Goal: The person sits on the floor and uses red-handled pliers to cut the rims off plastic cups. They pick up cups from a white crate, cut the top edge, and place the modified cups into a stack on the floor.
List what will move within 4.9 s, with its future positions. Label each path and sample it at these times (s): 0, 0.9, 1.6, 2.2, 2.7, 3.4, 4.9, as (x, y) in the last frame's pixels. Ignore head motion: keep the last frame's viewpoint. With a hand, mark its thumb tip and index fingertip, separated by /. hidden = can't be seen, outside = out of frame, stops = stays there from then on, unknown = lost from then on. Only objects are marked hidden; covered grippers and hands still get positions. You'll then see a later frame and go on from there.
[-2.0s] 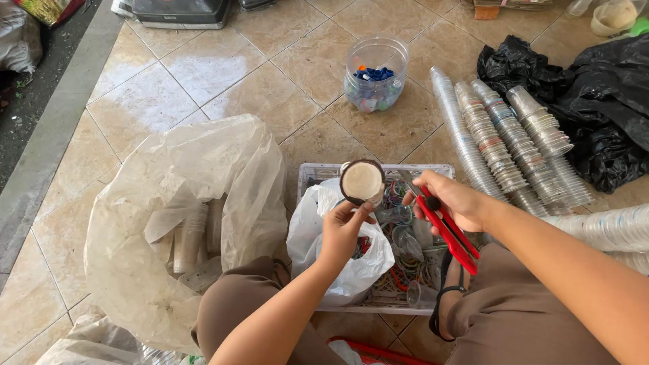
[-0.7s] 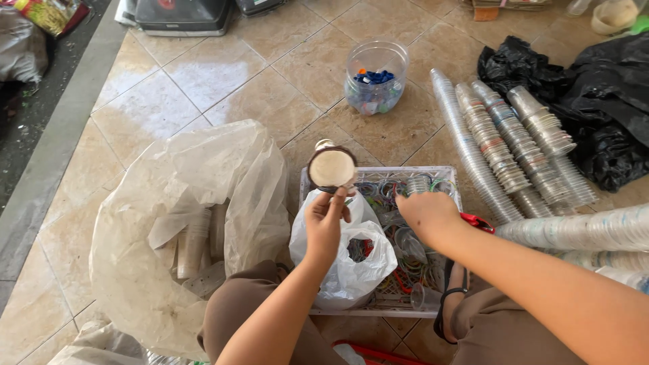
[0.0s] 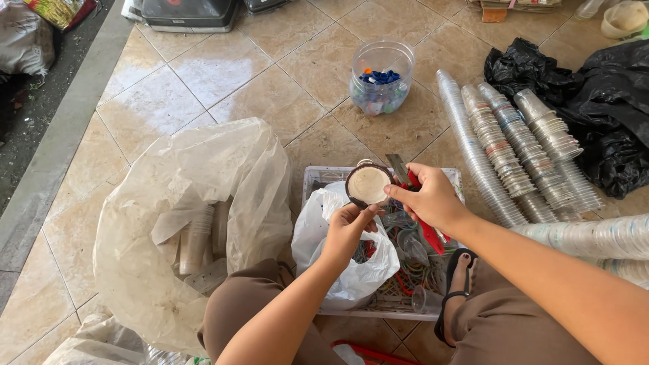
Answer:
red-handled utility cutter: (418, 206) (413, 178) (420, 183) (424, 213) (407, 221) (415, 203) (405, 214)
printed white cup with brown rim: (369, 184) (374, 182) (388, 188) (375, 209) (350, 206) (369, 222) (355, 234)
left hand: (376, 208)/(379, 216) (387, 223)/(390, 232) (366, 245)/(366, 243) (393, 236)/(364, 182) (382, 219)/(338, 186) (387, 247)/(364, 190) (373, 265)/(359, 203)
right hand: (390, 189)/(395, 187) (392, 183)/(400, 171) (407, 189)/(418, 184) (390, 208)/(395, 201) (380, 205)/(379, 207) (399, 212)/(402, 219) (381, 238)/(381, 222)

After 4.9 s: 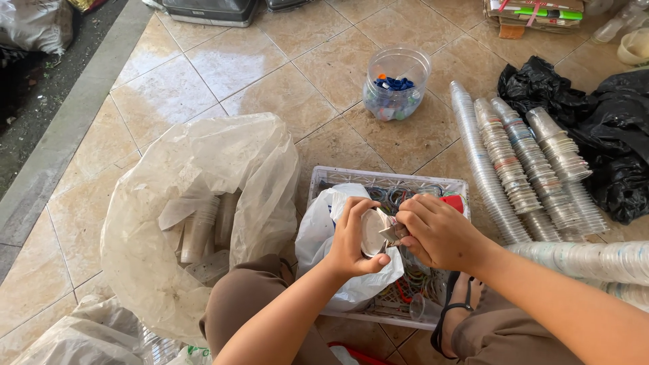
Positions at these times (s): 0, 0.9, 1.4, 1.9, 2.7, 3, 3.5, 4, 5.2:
red-handled utility cutter: (426, 216) (431, 216) (433, 216) (438, 216) (438, 211) (436, 213) (434, 210) (437, 210) (453, 191)
printed white cup with brown rim: (373, 232) (375, 230) (378, 231) (381, 232) (383, 213) (381, 212) (379, 208) (383, 213) (389, 229)
left hand: (390, 265)/(378, 203) (396, 255)/(380, 201) (398, 255)/(384, 205) (402, 255)/(390, 204) (401, 231)/(383, 186) (406, 230)/(384, 185) (402, 231)/(384, 181) (406, 236)/(390, 187) (398, 249)/(402, 205)
right hand: (401, 239)/(401, 223) (403, 235)/(404, 220) (406, 230)/(408, 221) (411, 227)/(417, 225) (407, 219)/(416, 215) (407, 221)/(412, 214) (402, 221)/(408, 212) (404, 221)/(408, 214) (427, 180)/(424, 182)

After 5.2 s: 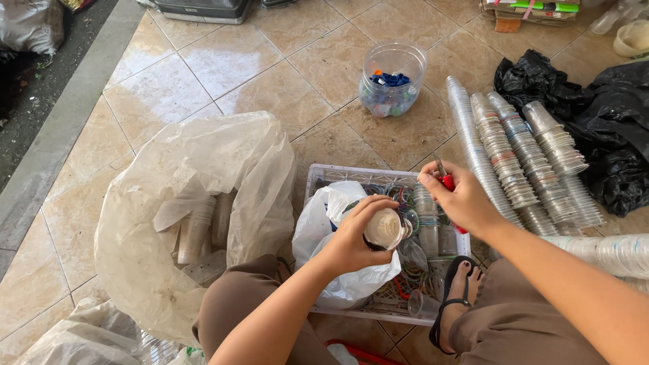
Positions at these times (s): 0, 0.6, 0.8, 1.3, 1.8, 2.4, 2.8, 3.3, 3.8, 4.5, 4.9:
red-handled utility cutter: (448, 189) (446, 223) (442, 217) (444, 213) (449, 211) (447, 210) (447, 200) (445, 200) (447, 194) (439, 195) (429, 195)
printed white cup with brown rim: (384, 228) (350, 202) (373, 218) (389, 205) (393, 193) (387, 198) (398, 215) (390, 212) (389, 202) (387, 202) (381, 195)
left hand: (394, 248)/(398, 203) (362, 221)/(353, 169) (378, 236)/(371, 181) (397, 237)/(374, 179) (373, 207)/(374, 202) (368, 208)/(364, 205) (374, 231)/(372, 236) (370, 233)/(365, 224) (365, 219)/(370, 228) (370, 221)/(368, 226) (371, 219)/(361, 227)
right hand: (423, 177)/(420, 179) (410, 201)/(406, 199) (406, 209)/(404, 202) (411, 207)/(410, 202) (416, 197)/(416, 192) (411, 199)/(412, 193) (421, 208)/(425, 207) (418, 207)/(423, 207) (419, 199)/(423, 200) (415, 201)/(420, 198) (406, 199)/(413, 198)

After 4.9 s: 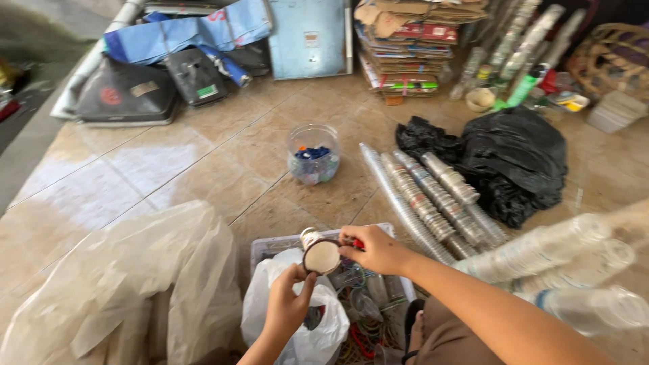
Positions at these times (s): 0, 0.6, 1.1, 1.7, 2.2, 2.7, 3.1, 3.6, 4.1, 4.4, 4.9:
red-handled utility cutter: (358, 244) (355, 257) (364, 247) (369, 264) (361, 248) (364, 242) outside outside outside outside (532, 242)
printed white cup with brown rim: (319, 252) (317, 239) (321, 244) (318, 264) (325, 272) (320, 260) outside outside outside outside hidden
left hand: (315, 277)/(307, 286) (307, 264)/(300, 273) (288, 259)/(304, 253) (312, 281)/(294, 246) (321, 292)/(300, 240) (290, 276)/(276, 236) (253, 251)/(284, 265) (268, 270)/(280, 243) (264, 282)/(274, 248) (274, 280)/(273, 254) (262, 279)/(271, 261)
right hand: (340, 252)/(346, 249) (332, 264)/(333, 262) (340, 252)/(341, 252) (337, 246)/(329, 246) (336, 256)/(336, 252) (339, 251)/(333, 239) outside outside outside outside (491, 252)/(486, 232)

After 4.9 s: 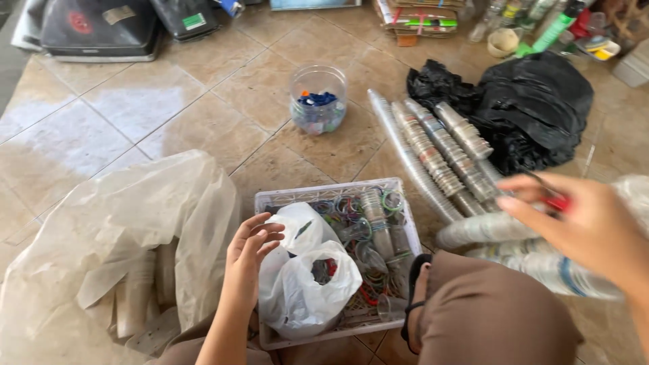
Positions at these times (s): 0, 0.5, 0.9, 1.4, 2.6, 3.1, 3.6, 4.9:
red-handled utility cutter: (556, 202) (353, 200) (377, 237) (352, 200) (406, 222) (377, 224) (363, 227) (357, 221)
clear plastic cup with green rim: hidden hidden hidden (343, 218) (350, 225) (338, 233) (345, 260) (331, 258)
left hand: (260, 235)/(269, 216) (267, 227)/(276, 209) (277, 230)/(286, 212) (281, 227)/(288, 213) (326, 237)/(330, 239) (312, 244)/(309, 241) (320, 256)/(327, 247) (314, 243)/(314, 234)
right hand: (508, 211)/(504, 190) (353, 208)/(350, 203) (362, 235)/(360, 217) (350, 210)/(348, 205) (385, 238)/(374, 243) (361, 259)/(341, 228) (352, 252)/(344, 241) (344, 240)/(341, 237)

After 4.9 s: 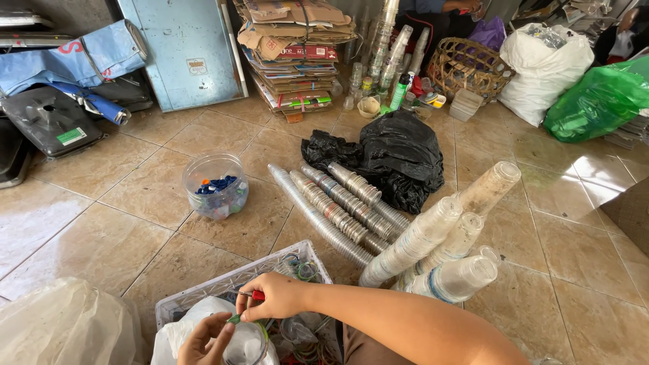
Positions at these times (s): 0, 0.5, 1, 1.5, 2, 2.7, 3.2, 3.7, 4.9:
red-handled utility cutter: (257, 295) (255, 296) (260, 298) (287, 280) (294, 282) (285, 283) (280, 283) (278, 284) (270, 300)
clear plastic cup with green rim: (246, 342) (241, 342) (233, 337) (239, 343) (241, 349) (234, 355) (233, 340) (231, 337) (240, 346)
left hand: (231, 331)/(231, 320) (226, 328)/(228, 323) (219, 324)/(221, 325) (227, 334)/(227, 332) (238, 327)/(238, 326) (229, 332)/(231, 329) (215, 326)/(218, 321) (215, 322)/(219, 319) (217, 333)/(221, 328)
right hand: (246, 320)/(245, 317) (244, 321)/(244, 318) (238, 303)/(260, 316) (244, 322)/(267, 309) (253, 319)/(259, 306) (244, 326)/(262, 309) (231, 316)/(251, 301) (228, 314)/(253, 302) (237, 323)/(240, 321)

